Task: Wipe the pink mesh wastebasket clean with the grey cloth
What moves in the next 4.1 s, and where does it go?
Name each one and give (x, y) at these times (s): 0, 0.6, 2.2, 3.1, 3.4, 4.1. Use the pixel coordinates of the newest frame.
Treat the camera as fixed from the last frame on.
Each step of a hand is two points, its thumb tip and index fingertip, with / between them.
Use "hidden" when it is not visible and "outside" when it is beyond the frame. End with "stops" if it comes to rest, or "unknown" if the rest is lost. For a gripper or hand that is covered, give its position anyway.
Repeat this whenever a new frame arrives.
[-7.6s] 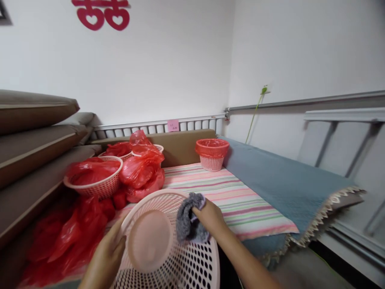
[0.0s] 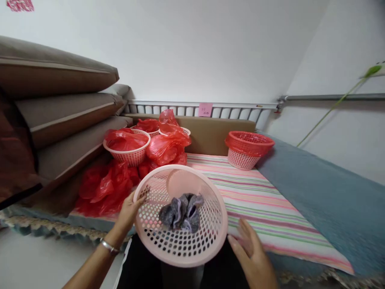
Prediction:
pink mesh wastebasket: (180, 214) (200, 201) (199, 189) (196, 194) (194, 190) (193, 190)
grey cloth: (182, 213) (197, 205) (190, 199) (180, 205) (180, 206) (179, 209)
left hand: (148, 196)/(148, 188) (171, 206)/(173, 202) (171, 199)/(174, 202) (171, 202)/(173, 200) (167, 200)/(170, 207) (170, 206)/(173, 216)
right hand: (236, 237)/(245, 219) (186, 205)/(194, 194) (184, 185)/(187, 181) (181, 190)/(183, 184) unknown

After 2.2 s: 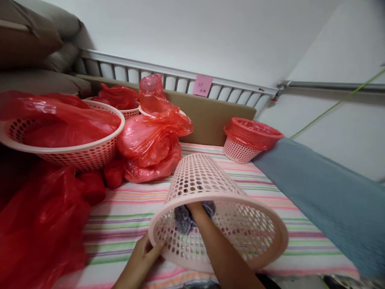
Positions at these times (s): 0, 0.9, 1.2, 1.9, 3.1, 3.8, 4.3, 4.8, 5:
pink mesh wastebasket: (212, 212) (206, 217) (202, 212) (200, 211) (195, 219) (187, 212) (197, 216) (193, 212) (191, 219)
grey cloth: (189, 217) (177, 230) (176, 233) (176, 241) (171, 260) (176, 207) (173, 238) (175, 226) (175, 221)
left hand: (166, 239)/(169, 234) (166, 242)/(165, 226) (158, 239)/(162, 245) (164, 252)/(168, 261) (152, 244)/(156, 230) (142, 231)/(147, 224) (156, 244)/(155, 230) (148, 232)/(150, 224) (146, 234)/(150, 232)
right hand: (179, 193)/(182, 186) (177, 205)/(179, 194) unknown

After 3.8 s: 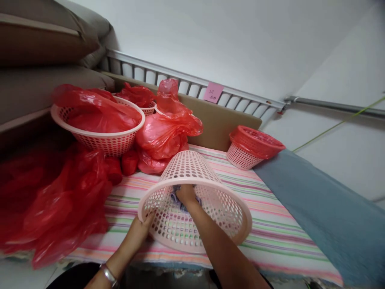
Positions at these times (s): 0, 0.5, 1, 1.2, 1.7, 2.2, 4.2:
pink mesh wastebasket: (194, 201) (201, 205) (198, 201) (196, 207) (195, 205) (193, 202) (191, 200)
grey cloth: (182, 198) (179, 222) (180, 213) (181, 209) (175, 207) (179, 202) hidden
left hand: (156, 210)/(158, 207) (166, 222)/(163, 214) (161, 212)/(160, 208) (158, 214)/(160, 214) (161, 216)/(161, 217) (157, 213)/(157, 219) (154, 209)/(155, 213)
right hand: (178, 192)/(178, 179) (179, 218)/(177, 198) unknown

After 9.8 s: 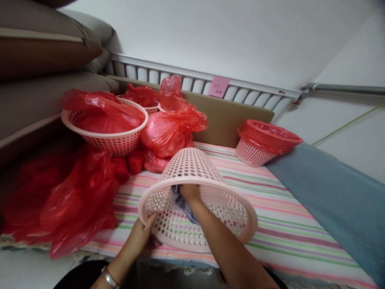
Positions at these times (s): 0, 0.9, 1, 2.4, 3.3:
grey cloth: (183, 202) (182, 202) (182, 202) (170, 246) (178, 215)
left hand: (157, 211)/(160, 219) (157, 212)/(157, 218) (156, 210)/(157, 216) (159, 216)/(162, 211) (156, 211)/(160, 216)

